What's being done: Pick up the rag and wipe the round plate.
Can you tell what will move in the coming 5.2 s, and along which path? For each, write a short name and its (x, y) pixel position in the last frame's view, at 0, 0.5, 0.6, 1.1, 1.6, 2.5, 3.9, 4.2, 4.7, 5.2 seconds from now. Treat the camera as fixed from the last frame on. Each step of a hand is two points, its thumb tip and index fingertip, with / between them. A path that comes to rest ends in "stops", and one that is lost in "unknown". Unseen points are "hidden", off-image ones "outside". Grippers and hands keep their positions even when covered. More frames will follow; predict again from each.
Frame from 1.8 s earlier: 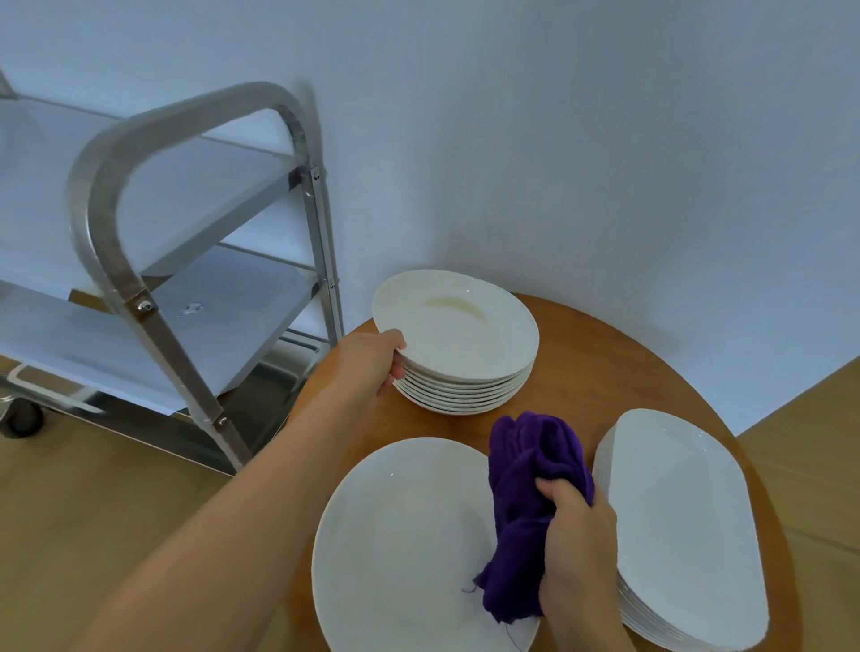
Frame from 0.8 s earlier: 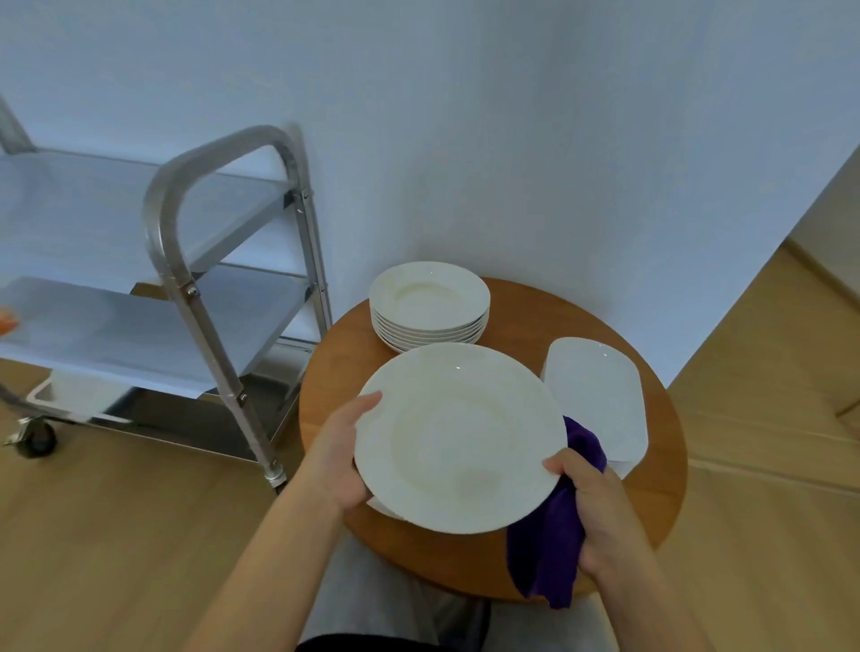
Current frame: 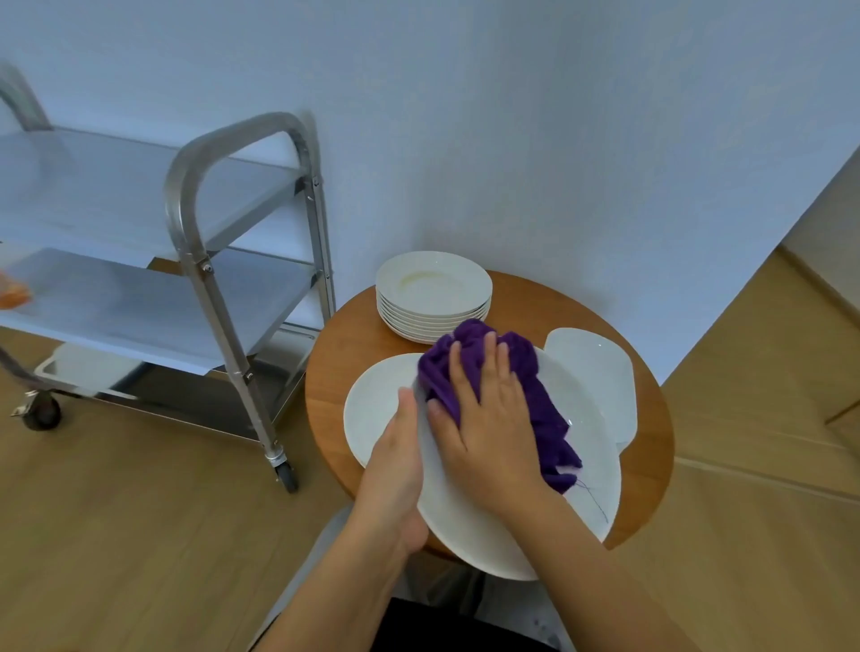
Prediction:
purple rag: (508, 393) (495, 481) (522, 480) (446, 472) (503, 387) (517, 442) (561, 361) (538, 396) (563, 405) (558, 385)
white round plate: (517, 457) (481, 431) (471, 434) (493, 469) (463, 423) (477, 370) (466, 371) (479, 328) (480, 391) (496, 403)
left hand: (404, 381)/(435, 387) (379, 376)/(429, 397) (376, 376)/(410, 393) (400, 384)/(434, 426) (360, 369)/(398, 374) (409, 391)/(404, 405) (441, 382)/(399, 325) (461, 357)/(411, 332) (436, 337)/(460, 326) (521, 388)/(499, 385)
right hand: (435, 391)/(461, 333) (466, 536)/(426, 508) (502, 530)/(462, 513) (414, 535)/(372, 483) (456, 407)/(449, 345) (502, 391)/(540, 356) (528, 353)/(587, 283) (543, 361)/(591, 353) (563, 363)/(593, 354) (554, 361)/(581, 350)

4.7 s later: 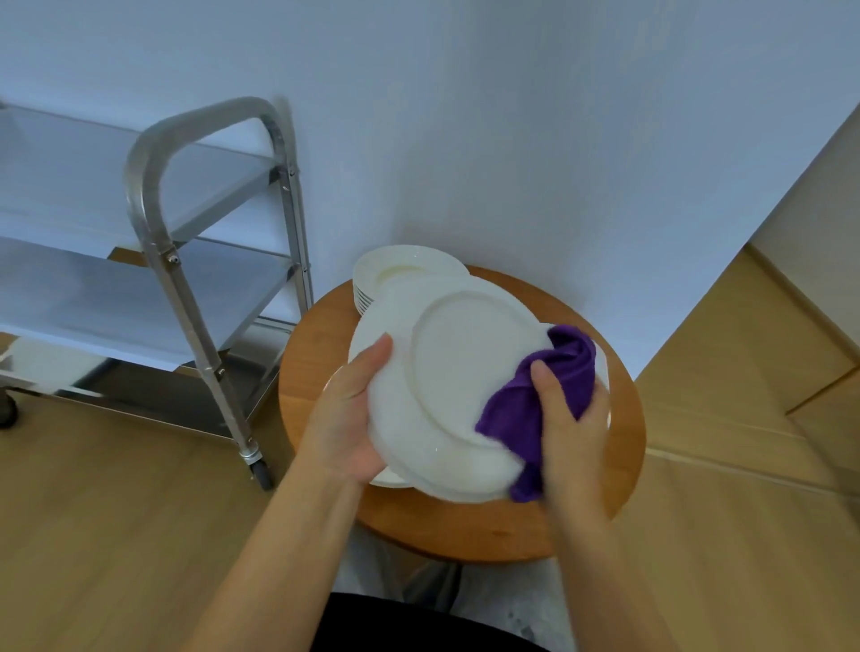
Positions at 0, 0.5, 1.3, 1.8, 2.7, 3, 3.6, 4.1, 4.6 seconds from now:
purple rag: (537, 401) (534, 380) (541, 407) (563, 414) (410, 464) (464, 407) (481, 406) (471, 413) (472, 401)
white round plate: (454, 387) (471, 397) (456, 381) (438, 409) (398, 402) (419, 437) (390, 422) (385, 388) (390, 389)
left hand: (408, 333)/(435, 321) (494, 385)/(473, 381) (501, 433)/(507, 381) (362, 378)/(368, 378) (311, 357)/(350, 371) (338, 383)/(373, 390) (311, 387)/(336, 408) (322, 395)/(319, 381) (328, 408)/(318, 381)
right hand: (537, 359)/(567, 350) (529, 357)/(556, 346) (494, 361)/(516, 334) (520, 415)/(531, 399) (404, 484)/(370, 447) (445, 415)/(440, 381) (479, 407)/(494, 361) (471, 410)/(490, 365) (468, 386)/(492, 347)

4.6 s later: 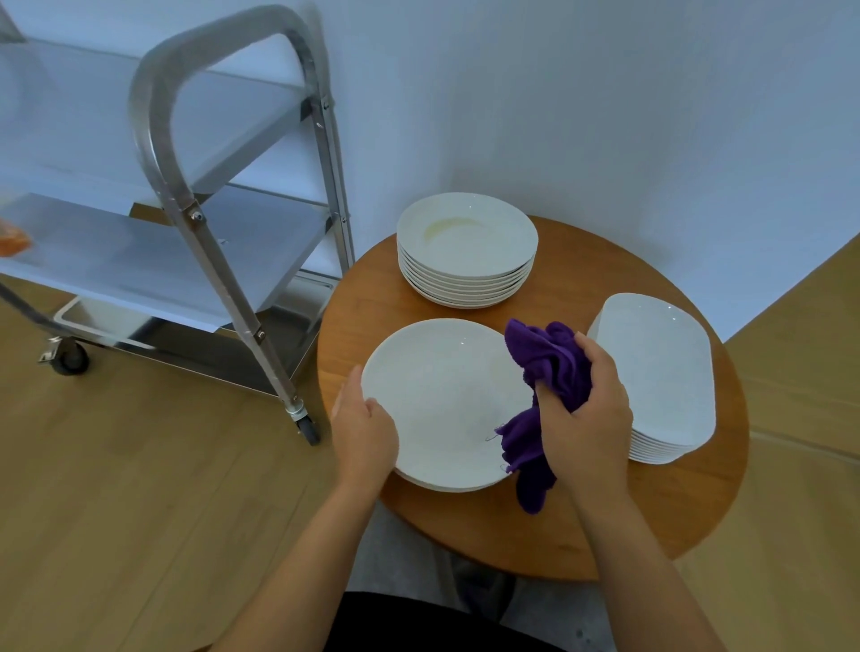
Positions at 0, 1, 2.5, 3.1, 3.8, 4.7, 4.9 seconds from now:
purple rag: (542, 397) (522, 366) (757, 467) (474, 462) (565, 448) (482, 494) (658, 455)
white round plate: (447, 402) (391, 473) stops
white round plate: (466, 234) (468, 220) (534, 502) (544, 586) (529, 612) (489, 527) (545, 494)
left hand: (370, 393)/(359, 359) (420, 257)/(420, 267) (417, 415)/(443, 378) (421, 449)/(471, 422) (420, 466)/(453, 436) (362, 418)/(415, 382) (445, 418)/(423, 394)
right hand: (536, 378)/(570, 331) (513, 334)/(536, 302) (817, 422)/(783, 412) (428, 464)/(433, 380) (540, 470)/(545, 390) (456, 548)/(444, 497) (536, 470)/(620, 379)

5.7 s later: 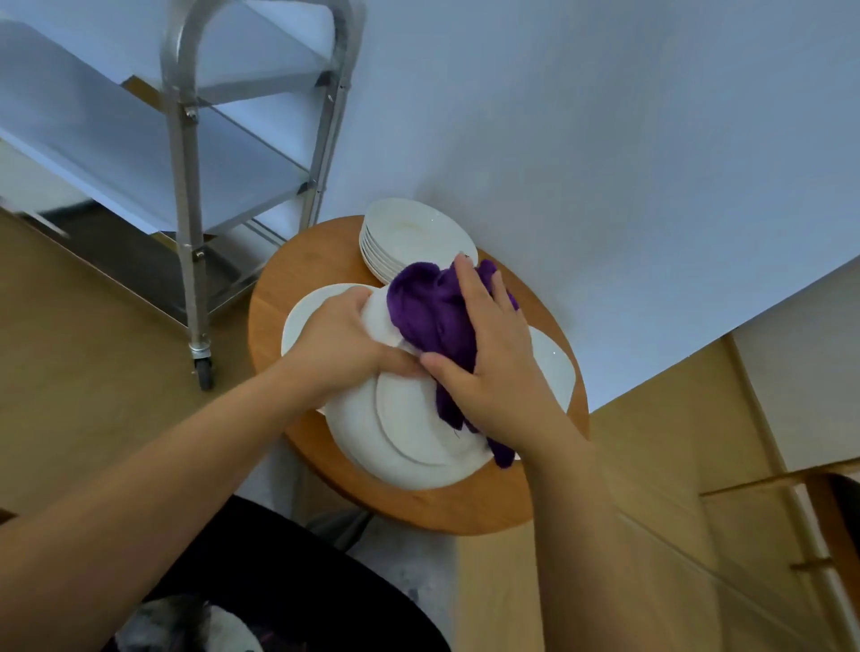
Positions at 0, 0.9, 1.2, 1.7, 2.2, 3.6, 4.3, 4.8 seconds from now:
purple rag: (443, 329) (491, 392) (530, 403) (471, 426) (447, 393) (470, 499) (422, 382) (440, 390)
white round plate: (419, 390) (462, 324) (453, 376) (453, 369) (440, 358) (448, 358) (448, 352) (389, 350)
left hand: (435, 359)/(402, 306) (445, 323)/(386, 290) (394, 280)/(431, 303) (437, 327)/(442, 320) (446, 322)/(458, 327) (379, 312)/(363, 300) (364, 287)/(386, 301) (315, 286)/(319, 296)
right hand: (416, 342)/(453, 250) (505, 357)/(540, 364) (532, 358)/(537, 351) (510, 392)/(527, 385) (454, 343)/(476, 311) (490, 418)/(493, 391) (377, 380)/(384, 328) (439, 382)/(451, 344)

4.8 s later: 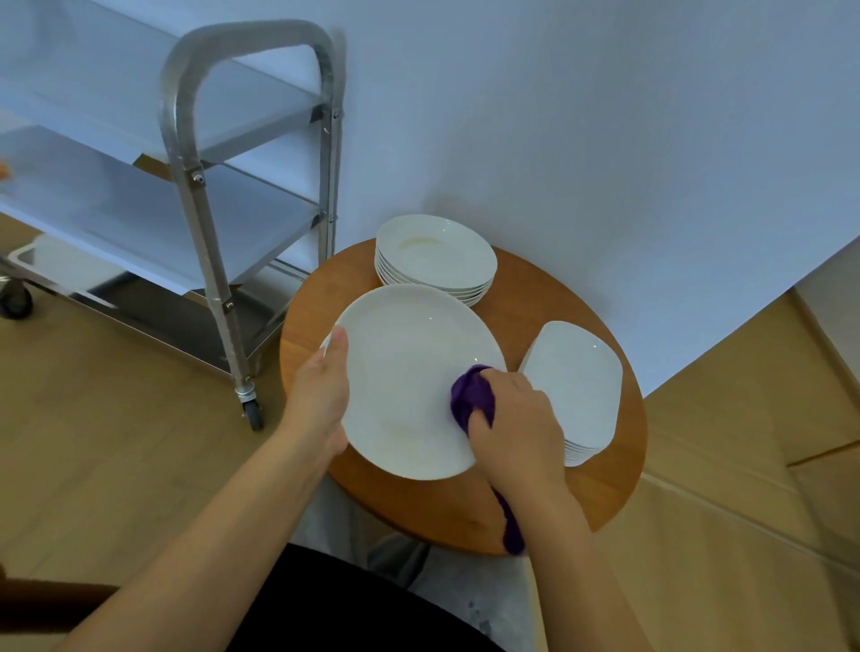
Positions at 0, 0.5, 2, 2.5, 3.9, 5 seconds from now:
purple rag: (477, 410) (465, 439) (448, 373) (446, 357) (500, 401) (469, 426)
white round plate: (417, 380) (395, 364) (383, 354) stops
white round plate: (435, 251) (435, 251) (445, 236) (446, 233) (497, 446) (508, 431)
left hand: (335, 326)/(342, 332) (324, 334)/(320, 337) (404, 274)/(403, 281) (392, 252)/(394, 258) (396, 358)/(430, 369) (418, 331)/(432, 346)
right hand: (474, 401)/(481, 360) (465, 398)/(477, 364) (452, 321)/(464, 304) (487, 311)/(486, 317) (479, 352)/(515, 319) (389, 427)/(388, 376)

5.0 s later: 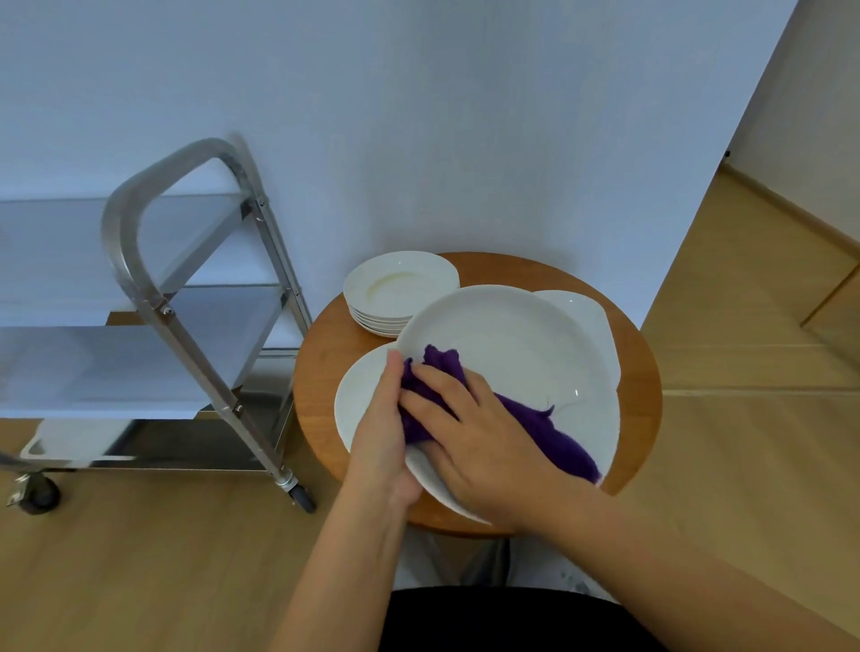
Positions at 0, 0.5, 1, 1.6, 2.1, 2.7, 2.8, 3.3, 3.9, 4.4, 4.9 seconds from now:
purple rag: (484, 414) (523, 371) (452, 416) (545, 444) (462, 337) (536, 338) (531, 348) (538, 339) (511, 419) (433, 377) (499, 368)
white round plate: (508, 401) (459, 394) (478, 356) (468, 364) (470, 414) (458, 369) (447, 354) (470, 386) (449, 362) (421, 366) (401, 369)
left hand: (404, 354)/(425, 362) (370, 365)/(384, 358) (407, 337)/(417, 340) (424, 382)/(410, 371) (468, 397)/(422, 340) (451, 385)/(384, 326) (429, 371)/(369, 324) (389, 331)/(427, 321) (410, 341)/(403, 326) (399, 347)/(404, 341) (343, 358)/(365, 339)
right hand: (417, 445)/(398, 403) (484, 384)/(490, 327) (423, 449)/(428, 376) (508, 389)/(528, 341) (434, 356)/(402, 249) (519, 306)/(541, 255) (511, 310)/(550, 275) (516, 284)/(546, 244) (520, 370)/(562, 335) (389, 399)/(381, 323) (470, 388)/(472, 334)

